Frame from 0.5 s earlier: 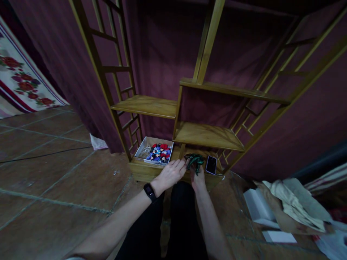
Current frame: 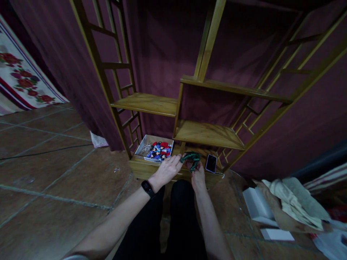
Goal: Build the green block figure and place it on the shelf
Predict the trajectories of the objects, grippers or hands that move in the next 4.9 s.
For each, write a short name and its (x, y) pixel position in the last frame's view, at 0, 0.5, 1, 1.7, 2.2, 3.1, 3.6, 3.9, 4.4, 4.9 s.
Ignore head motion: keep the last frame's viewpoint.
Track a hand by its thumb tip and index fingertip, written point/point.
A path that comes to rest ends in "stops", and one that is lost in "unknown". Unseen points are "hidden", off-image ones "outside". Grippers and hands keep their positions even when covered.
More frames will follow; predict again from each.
green block figure: (191, 159) (184, 161) (175, 162) (165, 161) (165, 160) (161, 159) (159, 158) (159, 158) (160, 159) (162, 160)
left hand: (179, 165)/(185, 161) (177, 169)/(179, 166) (172, 170)/(171, 164) (165, 171)/(162, 167) (165, 171)/(162, 167) (161, 169)/(157, 167) (157, 167)/(156, 167) (158, 168)/(156, 167) stops
right hand: (190, 163)/(192, 157) (187, 170)/(189, 164) (180, 172)/(182, 165) (172, 169)/(173, 164) (172, 170)/(173, 165) (168, 168)/(170, 164) (165, 169)/(167, 164) (165, 168)/(167, 164) (167, 165)/(168, 163) (167, 164)/(168, 162)

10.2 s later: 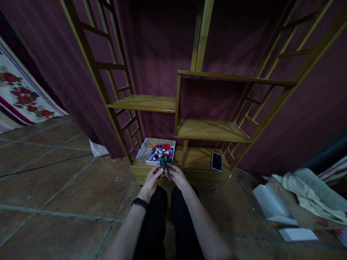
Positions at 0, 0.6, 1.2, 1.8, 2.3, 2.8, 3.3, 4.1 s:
right hand: (168, 169)/(167, 167) (170, 168)/(171, 166) (173, 166)/(174, 165) stops

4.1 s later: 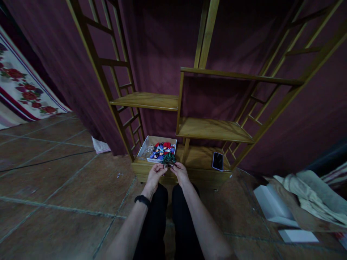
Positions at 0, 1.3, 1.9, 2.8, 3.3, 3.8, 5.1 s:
green block figure: (169, 160) (169, 160) (174, 163) (175, 163) (169, 161) (166, 159) (163, 163)
left hand: (166, 170)/(163, 166) (168, 170)/(165, 168) (170, 174)/(167, 172) (169, 174)/(168, 172) (166, 171)/(164, 168) (162, 169)/(162, 165) (160, 167)/(161, 171)

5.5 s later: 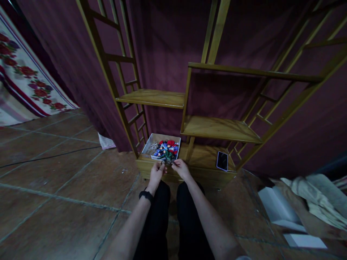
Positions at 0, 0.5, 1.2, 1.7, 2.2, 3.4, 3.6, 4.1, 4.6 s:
green block figure: (168, 158) (172, 158) (174, 159) (175, 160) (174, 159) (178, 162) (178, 164) (179, 165) (181, 164)
left hand: (165, 164)/(164, 164) (171, 167)/(168, 165) (174, 170)/(171, 163) (172, 169)/(170, 165) (172, 168)/(170, 166) (173, 173)/(172, 169) (172, 175)/(171, 171) (172, 176)/(174, 174) (173, 176)/(175, 173)
right hand: (172, 166)/(174, 163) (173, 165)/(173, 161) (174, 166)/(174, 161) (176, 165)/(177, 161) (176, 165)/(178, 160) (176, 167)/(178, 162) (177, 168)/(178, 162) (178, 169)/(180, 163) (179, 168)/(181, 163)

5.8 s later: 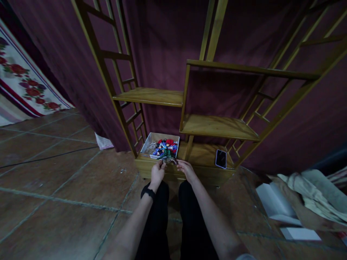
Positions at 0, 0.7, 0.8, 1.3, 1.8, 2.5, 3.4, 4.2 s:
right hand: (179, 163)/(177, 161) (176, 165)/(175, 163) (176, 166)/(175, 163) (176, 166)/(175, 164) (175, 165)/(175, 163) (175, 163)/(176, 161) (177, 162)/(177, 162) (175, 167)/(172, 166)

